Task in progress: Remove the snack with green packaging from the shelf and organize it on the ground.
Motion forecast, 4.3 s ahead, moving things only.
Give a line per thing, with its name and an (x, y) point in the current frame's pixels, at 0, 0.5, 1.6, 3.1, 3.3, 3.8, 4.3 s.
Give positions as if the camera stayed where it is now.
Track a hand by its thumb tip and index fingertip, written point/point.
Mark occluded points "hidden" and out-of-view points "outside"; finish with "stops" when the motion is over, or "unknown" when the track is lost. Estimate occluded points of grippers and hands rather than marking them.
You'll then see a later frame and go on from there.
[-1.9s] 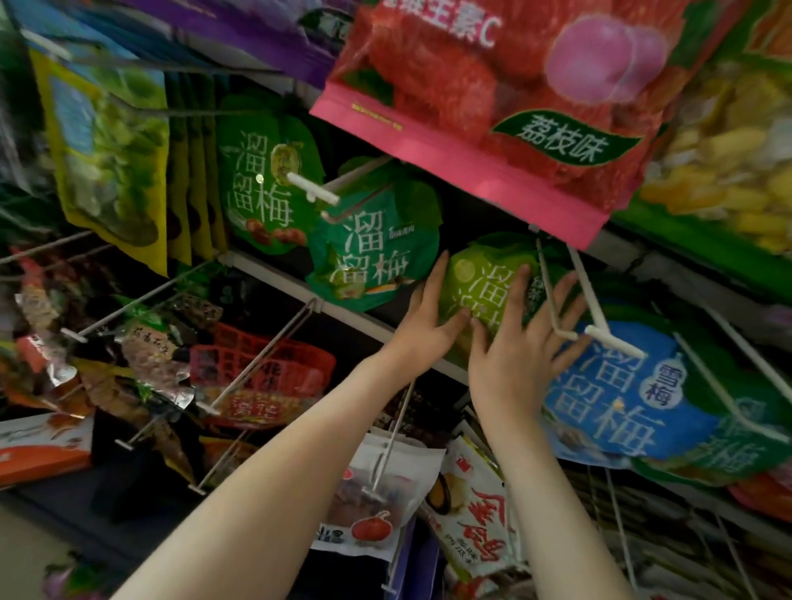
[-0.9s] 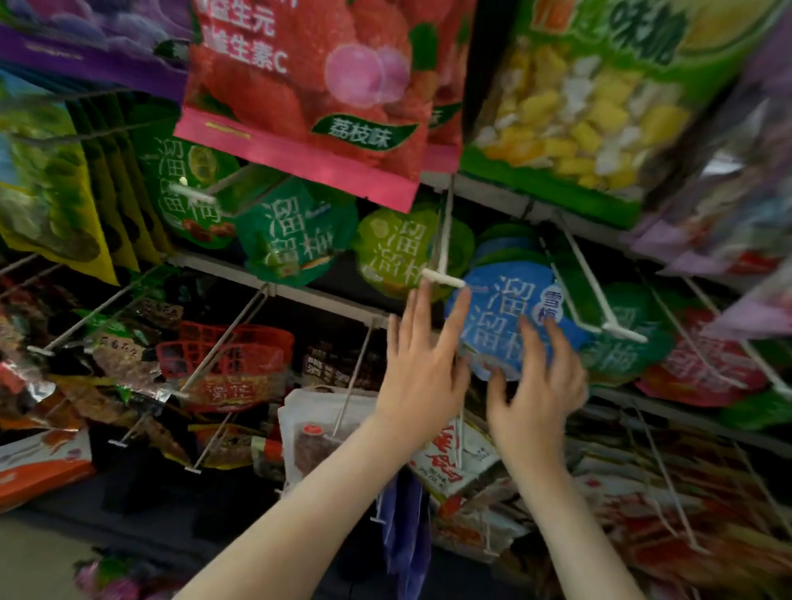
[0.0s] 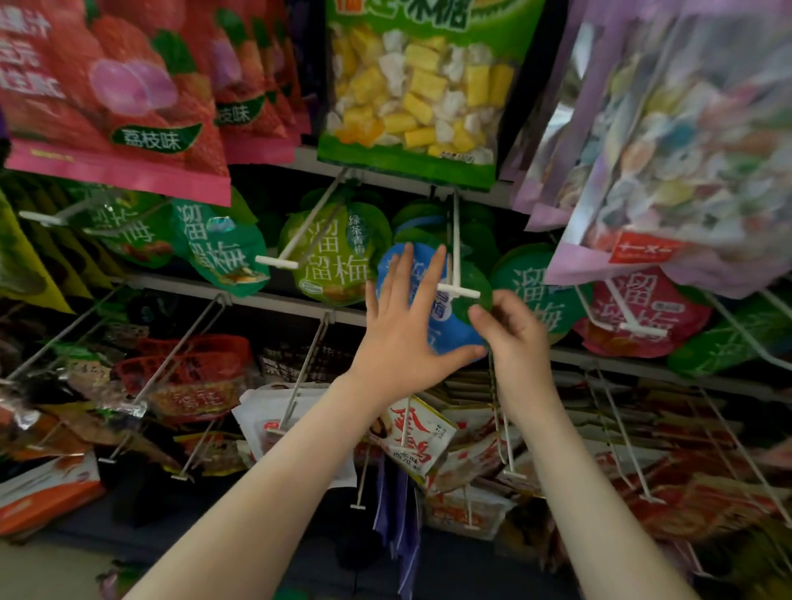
blue plum snack pouch: (427, 297) (434, 325) (316, 371) (389, 365) (393, 379) (350, 386) (356, 373)
lime-green plum snack pouch: hidden (454, 245) (433, 268) hidden hidden hidden hidden
left hand: (486, 342)/(443, 247) (466, 355)/(411, 251) (286, 307)/(280, 323) (357, 288)/(349, 297) (365, 306)/(373, 284) (332, 312)/(340, 312) (326, 305)/(334, 305)
right hand: (469, 305)/(464, 307) (472, 331)/(460, 329) (443, 317)/(484, 266) (465, 270)/(451, 254) (467, 282)/(461, 236) (451, 252)/(470, 193) (466, 239)/(470, 205)

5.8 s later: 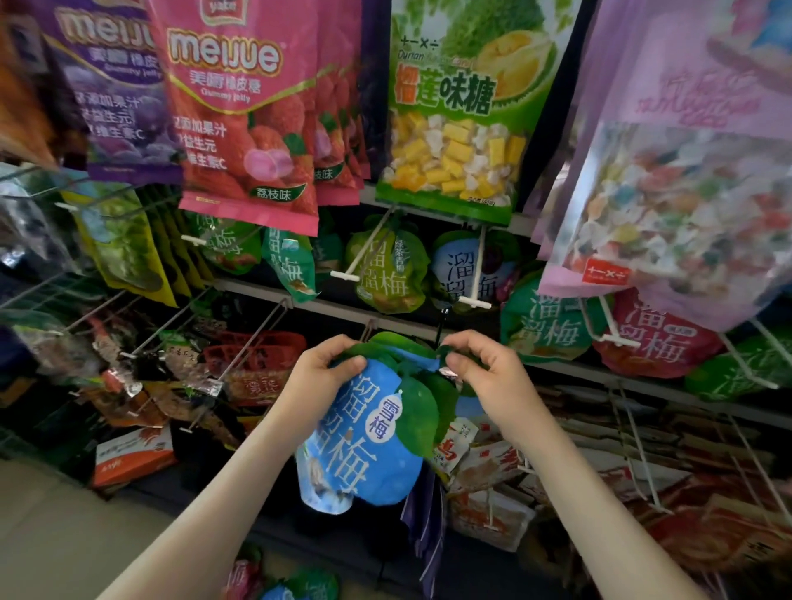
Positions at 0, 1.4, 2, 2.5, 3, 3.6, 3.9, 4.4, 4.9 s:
blue plum snack pouch: (369, 427) outside outside stops
pale blue prune snack pouch: (427, 365) outside outside outside stops
teal-green plum snack pouch: (553, 319) (553, 319) (553, 319) (553, 319) (576, 324) (566, 384) (535, 401) (458, 373) (484, 374)
shiny magenta plum snack pouch: hidden hidden hidden hidden hidden (569, 302) (569, 302) (545, 302) (549, 309)
left hand: (361, 360)/(368, 362) outside outside/(342, 561) (573, 484)/(575, 432) (552, 358)/(522, 305) (555, 346)/(551, 328) (526, 346)/(517, 326) (445, 334)/(433, 321) (465, 338)/(466, 328)
right hand: (444, 354)/(434, 351) outside (349, 592)/(343, 560) (573, 458)/(570, 408) (568, 360)/(620, 313) (588, 370)/(589, 345) (608, 359)/(572, 343) (550, 311)/(615, 299) (573, 309)/(584, 300)

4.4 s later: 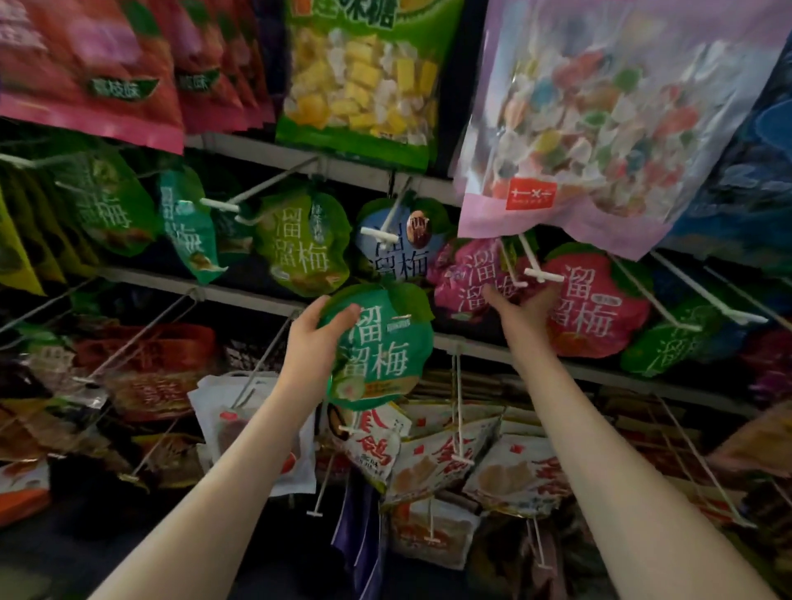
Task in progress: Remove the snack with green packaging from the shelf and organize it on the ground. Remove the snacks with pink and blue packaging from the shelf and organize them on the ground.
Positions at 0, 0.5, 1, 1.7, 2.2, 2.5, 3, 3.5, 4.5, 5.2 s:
teal-green plum snack pouch: (377, 344) (409, 343) (462, 385) (455, 347) (405, 322) (433, 326) (431, 331) (405, 462) outside outside
shiny magenta plum snack pouch: (476, 276) (478, 279) (512, 337) (490, 294) (462, 270) (461, 260) (475, 277) (489, 281) stops
left hand: (362, 300)/(352, 291) (387, 306)/(388, 296) (418, 328)/(425, 313) (425, 302)/(420, 292) (381, 282)/(365, 279) (403, 291)/(397, 282) (392, 287)/(385, 278) (369, 416)/(375, 406) outside (470, 552)/(467, 491)
right hand: (480, 283)/(545, 273) (503, 278)/(514, 269) (546, 334)/(545, 323) (509, 295)/(520, 280) (463, 283)/(535, 255) (451, 284)/(522, 255) (459, 320)/(514, 271) (404, 437)/(407, 420) outside (481, 536)/(482, 483)

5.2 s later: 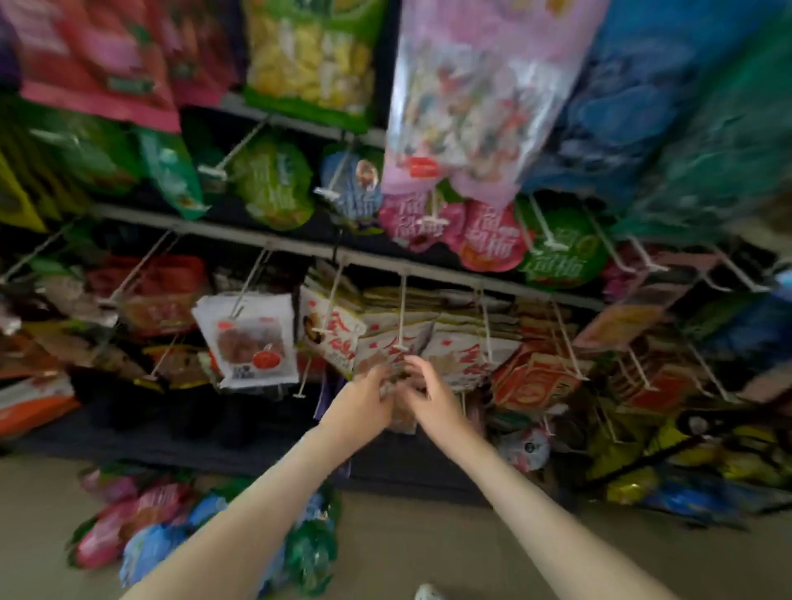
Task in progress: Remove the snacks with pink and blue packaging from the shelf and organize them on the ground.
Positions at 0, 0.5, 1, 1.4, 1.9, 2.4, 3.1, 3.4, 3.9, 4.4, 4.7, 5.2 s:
dark green plum snack pouch: (563, 247) (563, 247) (563, 247) (563, 247) (563, 247) (563, 247) (566, 246) (561, 242) (569, 252) (571, 251) (605, 305) (597, 320)
left hand: (390, 389)/(392, 360) (494, 288)/(483, 244) (489, 275)/(484, 231) unknown
right hand: (396, 380)/(401, 355) (507, 276)/(540, 251) (493, 272)/(495, 241) (506, 274)/(522, 244) (512, 254)/(544, 228) (501, 251)/(526, 219) (554, 252)/(590, 246) (555, 258)/(588, 248) (589, 271)/(588, 265) (589, 264)/(581, 258) (636, 301)/(632, 295) (620, 321)/(626, 310)

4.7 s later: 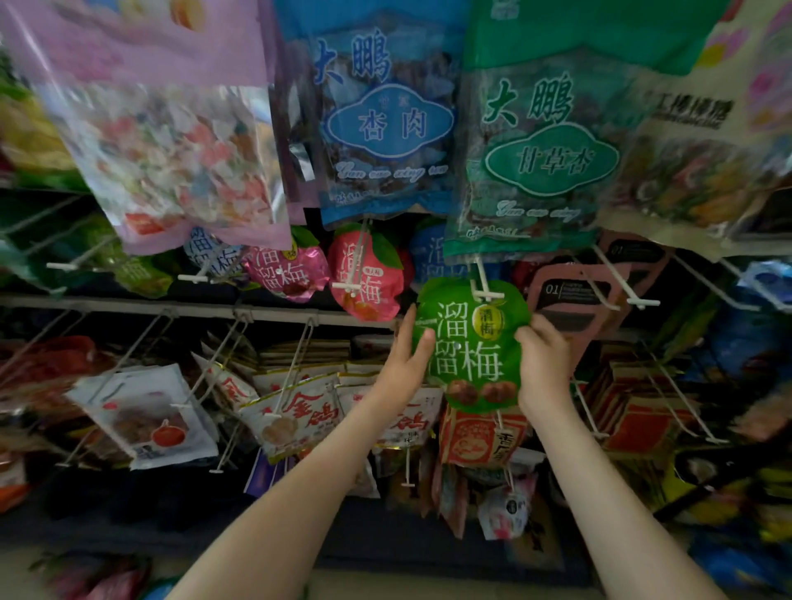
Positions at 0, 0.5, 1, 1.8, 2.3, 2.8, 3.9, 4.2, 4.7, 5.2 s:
dark green plum snack pouch: (471, 344) (447, 367) (415, 415) outside outside outside outside outside stops
left hand: (437, 328)/(418, 301) (406, 356)/(401, 339) (381, 401)/(385, 379) outside outside outside outside outside (174, 435)/(174, 365) (462, 385)/(459, 319)
right hand: (518, 332)/(505, 326) (493, 362)/(488, 349) (459, 357)/(450, 345) outside outside outside outside outside (198, 410)/(189, 382) (506, 385)/(528, 343)

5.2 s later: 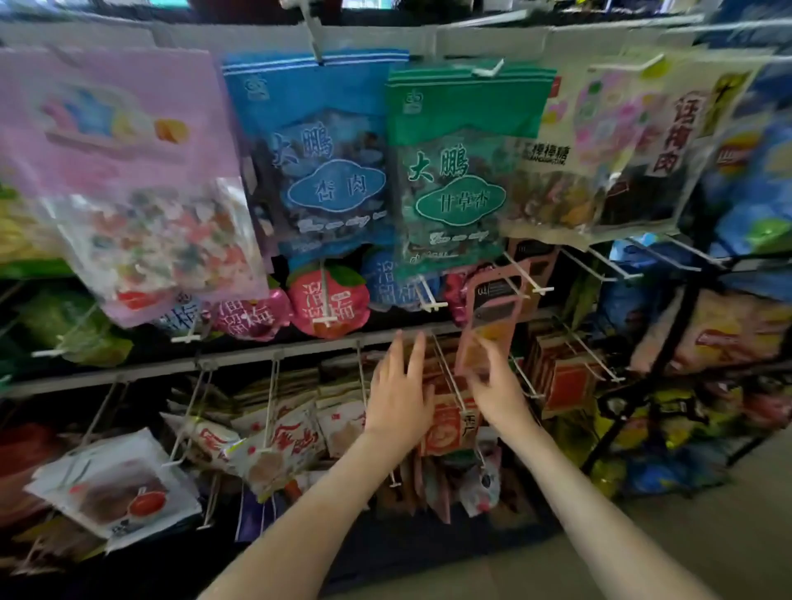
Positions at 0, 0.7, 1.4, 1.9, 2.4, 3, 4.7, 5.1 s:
blue plum snack pouch: (402, 280) (401, 280) (407, 311) (431, 357) (428, 400) (434, 384) (399, 296) (385, 278)
left hand: (430, 380)/(417, 327) (394, 338)/(375, 296) (413, 331)/(381, 306) (388, 360)/(381, 335) (380, 409)/(385, 370) (390, 378)/(409, 341) (392, 336)/(392, 290) (383, 341)/(385, 296)
right hand: (463, 372)/(472, 335) (402, 308)/(441, 285) (432, 316)/(424, 313) (464, 345)/(453, 342) (458, 373)/(451, 363) (441, 323)/(440, 326) (404, 319)/(413, 284) unknown

